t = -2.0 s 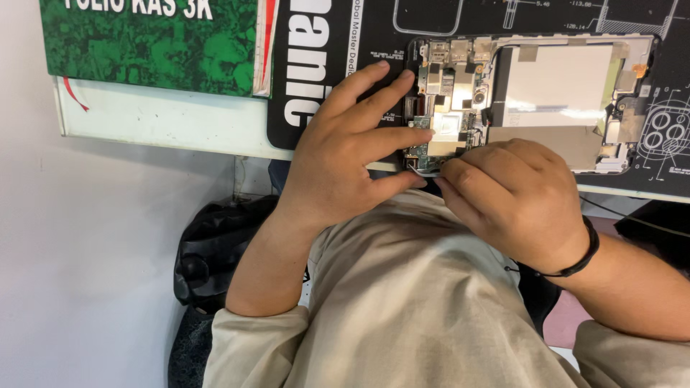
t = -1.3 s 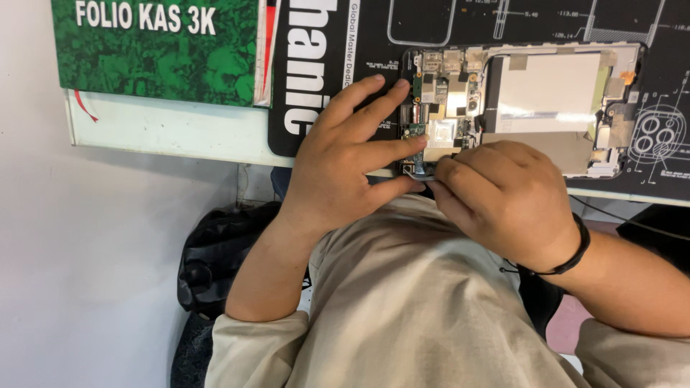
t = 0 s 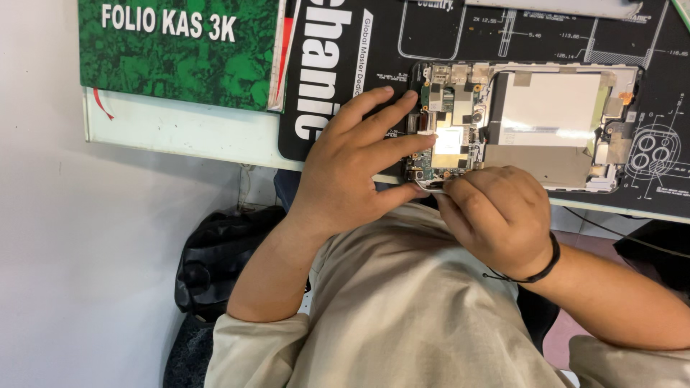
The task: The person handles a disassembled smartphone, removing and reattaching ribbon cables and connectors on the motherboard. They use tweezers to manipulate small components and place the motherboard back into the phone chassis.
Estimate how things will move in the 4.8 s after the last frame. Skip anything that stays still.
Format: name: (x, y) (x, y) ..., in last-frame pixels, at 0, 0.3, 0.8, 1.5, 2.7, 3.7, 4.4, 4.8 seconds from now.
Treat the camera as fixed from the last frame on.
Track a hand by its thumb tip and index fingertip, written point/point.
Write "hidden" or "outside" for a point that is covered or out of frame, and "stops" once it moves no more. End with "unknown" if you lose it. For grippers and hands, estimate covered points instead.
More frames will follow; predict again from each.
green ASUS motherboard: (448, 127) (448, 127) (448, 127) (440, 147) (442, 88) (454, 94) (470, 86) (472, 85)
curved metal tweezers: (440, 189) (456, 202) (677, 79) outside stops
left hand: (426, 193)/(431, 142) (428, 194)/(431, 132) (433, 190)/(436, 128) (430, 194)/(432, 134) (410, 127)/(409, 103) (421, 135)/(419, 115) (391, 123)/(406, 83) (418, 136)/(419, 97)
right hand: (442, 191)/(450, 185) (460, 218)/(469, 201) (639, 84)/(657, 66) (452, 197)/(420, 80) (502, 97)/outside (536, 65)/(526, 33) (569, 56)/(575, 13) (560, 54)/(568, 15)

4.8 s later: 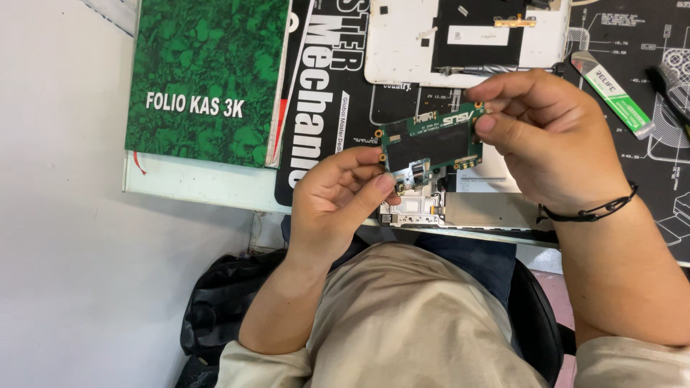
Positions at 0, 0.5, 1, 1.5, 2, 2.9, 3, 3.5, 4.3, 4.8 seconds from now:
green ASUS motherboard: (431, 147) (449, 184) (400, 119) (391, 143) (389, 152) (399, 161) (401, 161) (409, 168) (407, 162) (415, 166)
left hand: (385, 184)/(384, 155) (429, 209)/(439, 146) (408, 153)/(397, 123) (412, 163)/(403, 136) (413, 166)/(402, 138) (423, 168)/(403, 167) (423, 171)/(402, 167) (427, 177)/(407, 174) (430, 172)/(408, 170) (433, 176)/(411, 169)
right hand: (483, 124)/(483, 98) (465, 145)/(450, 120) (450, 165)/(438, 116) (453, 161)/(443, 113) (446, 149)/(443, 118) (448, 135)/(461, 132) (452, 137)/(462, 134) (449, 143)/(464, 134) (460, 135)/(488, 112) (466, 141)/(489, 102)

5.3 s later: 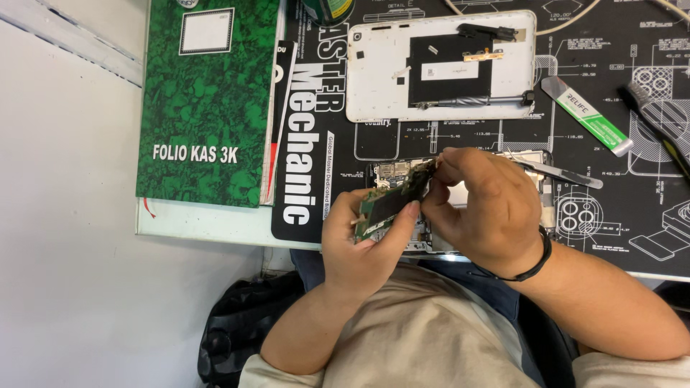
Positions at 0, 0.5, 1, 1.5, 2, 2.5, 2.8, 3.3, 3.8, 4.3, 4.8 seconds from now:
green ASUS motherboard: (395, 200) (377, 191) (354, 181) (323, 177) (331, 181) (329, 182) (329, 182) (378, 196) (385, 198) stops
small black tape piece: hidden (437, 186) (428, 174) (505, 147) (501, 167) (496, 187) (493, 191) hidden hidden hidden hidden
left hand: (412, 209)/(393, 200) (403, 207)/(393, 182) (380, 191)/(369, 166) (352, 183)/(332, 160) (355, 190)/(332, 165) (352, 193)/(332, 166) (354, 192)/(335, 166) (406, 214)/(396, 183) (411, 211)/(397, 187) stops
right hand: (439, 175)/(452, 151) (444, 184)/(474, 146) (438, 181)/(445, 126) (516, 152)/(518, 144) (501, 183)/(503, 168) (515, 184)/(501, 173) (504, 209)/(492, 188) (456, 189)/(469, 175) (450, 187)/(439, 162) (446, 199)/(422, 164) (447, 204)/(421, 176)

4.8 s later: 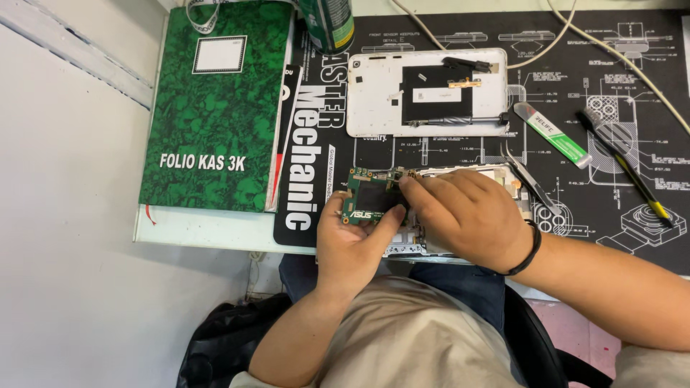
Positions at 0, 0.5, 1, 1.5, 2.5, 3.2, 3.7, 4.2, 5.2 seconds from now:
green ASUS motherboard: (377, 196) (355, 189) (365, 188) (369, 191) (372, 194) (369, 189) (367, 186) (366, 183) (378, 162)
small camera module with flex connector: hidden (400, 179) (409, 180) (411, 179) (431, 164) (393, 95) (389, 103) stops
left hand: (397, 213)/(381, 196) (372, 203)/(357, 181) (379, 205)/(367, 181) (383, 205)/(375, 183) (384, 210)/(371, 185) (381, 204)/(366, 187) (379, 203)/(369, 184) (378, 199)/(365, 178) (386, 180)/(369, 154)
right hand: (428, 204)/(406, 177) (415, 191)/(412, 166) (416, 195)/(414, 176) (415, 193)/(416, 175) (434, 175)/(435, 157) (407, 104)/(403, 94) (403, 106)/(400, 96) (409, 177)/(401, 157) (421, 171)/(417, 151)

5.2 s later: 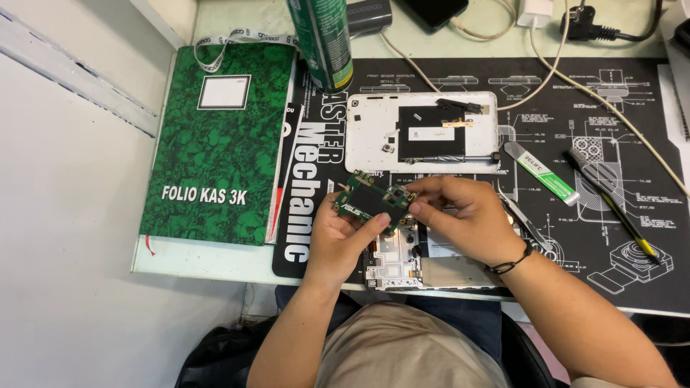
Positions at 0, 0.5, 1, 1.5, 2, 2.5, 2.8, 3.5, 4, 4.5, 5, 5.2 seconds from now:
green ASUS motherboard: (374, 200) (361, 187) (377, 201) (379, 202) (379, 200) (375, 201) (378, 199) (373, 193) (373, 193) (376, 194) (378, 193) (372, 200)
left hand: (382, 219)/(365, 192) (371, 209)/(354, 182) (383, 218)/(366, 190) (384, 224)/(370, 195) (387, 221)/(370, 193) (384, 220)/(366, 196) (386, 219)/(372, 198) (381, 214)/(370, 193) (378, 214)/(372, 195) (380, 216)/(375, 199) (382, 219)/(378, 204) (383, 217)/(372, 200)
right hand: (416, 212)/(412, 191) (663, 316)/(516, 193) (544, 351)/(480, 222) (490, 346)/(453, 253) (456, 266)/(439, 211) (418, 204)/(410, 191) (419, 204)/(412, 187) (413, 197)/(409, 183) (413, 202)/(411, 181) (411, 200)/(408, 179) (410, 204)/(415, 190) (406, 207)/(409, 189)

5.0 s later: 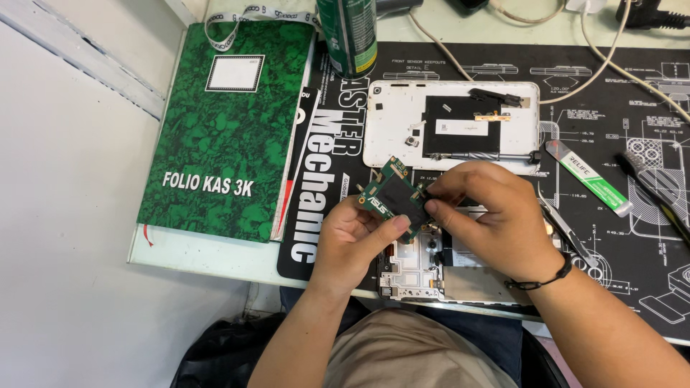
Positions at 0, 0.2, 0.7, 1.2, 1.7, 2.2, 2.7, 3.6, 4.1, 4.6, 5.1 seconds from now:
green ASUS motherboard: (397, 195) (390, 202) (380, 208) (376, 212) (377, 211) (381, 214) (417, 245) (433, 258) (420, 259) (429, 264) (411, 250)
left hand: (400, 223)/(396, 207) (401, 222)/(389, 202) (399, 219)/(386, 203) (400, 219)/(382, 216) (400, 218)/(386, 205) (402, 222)/(388, 214) (421, 253)/(402, 254) (442, 263)/(424, 269) (432, 264)/(411, 266) (438, 271)/(420, 273) (420, 268)/(409, 246)
right hand: (432, 209)/(439, 193) (427, 211)/(432, 192) (411, 220)/(411, 195) (403, 203)/(409, 193) (403, 206)/(409, 190) (412, 207)/(421, 196) (445, 240)/(479, 196) (456, 240)/(460, 206) (452, 240)/(460, 206) (454, 247)/(456, 212) (452, 247)/(477, 219)

